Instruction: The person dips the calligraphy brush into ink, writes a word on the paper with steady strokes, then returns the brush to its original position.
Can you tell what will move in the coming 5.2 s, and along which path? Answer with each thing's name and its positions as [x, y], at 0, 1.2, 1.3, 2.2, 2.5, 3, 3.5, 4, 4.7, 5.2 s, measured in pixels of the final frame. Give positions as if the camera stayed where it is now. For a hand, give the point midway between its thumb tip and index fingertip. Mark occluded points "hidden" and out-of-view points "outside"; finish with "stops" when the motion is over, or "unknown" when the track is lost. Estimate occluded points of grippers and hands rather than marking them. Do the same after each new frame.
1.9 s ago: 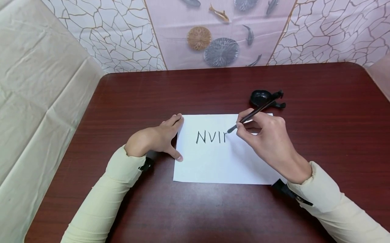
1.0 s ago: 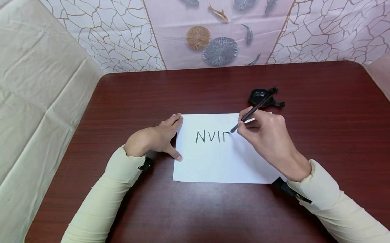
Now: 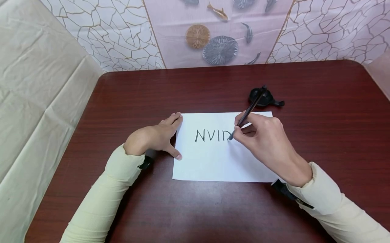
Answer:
black calligraphy brush: [247, 113] [274, 97] [276, 95] [270, 107] [269, 107] [266, 108] [263, 110] [282, 100] [279, 101] [274, 103]
right hand: [242, 127] [254, 115] [255, 114] [254, 116] [254, 116] [254, 119] [252, 124] [263, 115] stops

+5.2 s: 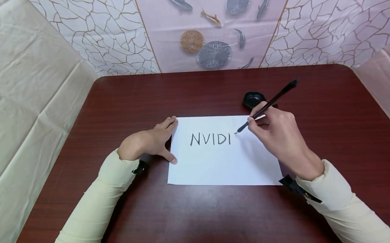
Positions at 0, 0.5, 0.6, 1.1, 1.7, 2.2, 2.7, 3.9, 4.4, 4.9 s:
black calligraphy brush: [266, 107] [261, 111] [259, 112] [265, 108] [265, 107] [264, 109] [267, 106] [269, 102] [270, 102] [291, 89]
right hand: [254, 118] [250, 124] [248, 126] [252, 120] [253, 119] [255, 123] [257, 122] [254, 118] [258, 117] [268, 107]

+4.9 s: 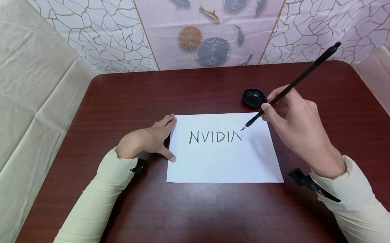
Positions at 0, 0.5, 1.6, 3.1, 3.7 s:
black calligraphy brush: [291, 86] [312, 71] [299, 63] [269, 93] [268, 92]
right hand: [267, 104] [281, 92] [291, 73] [272, 95] [269, 94]

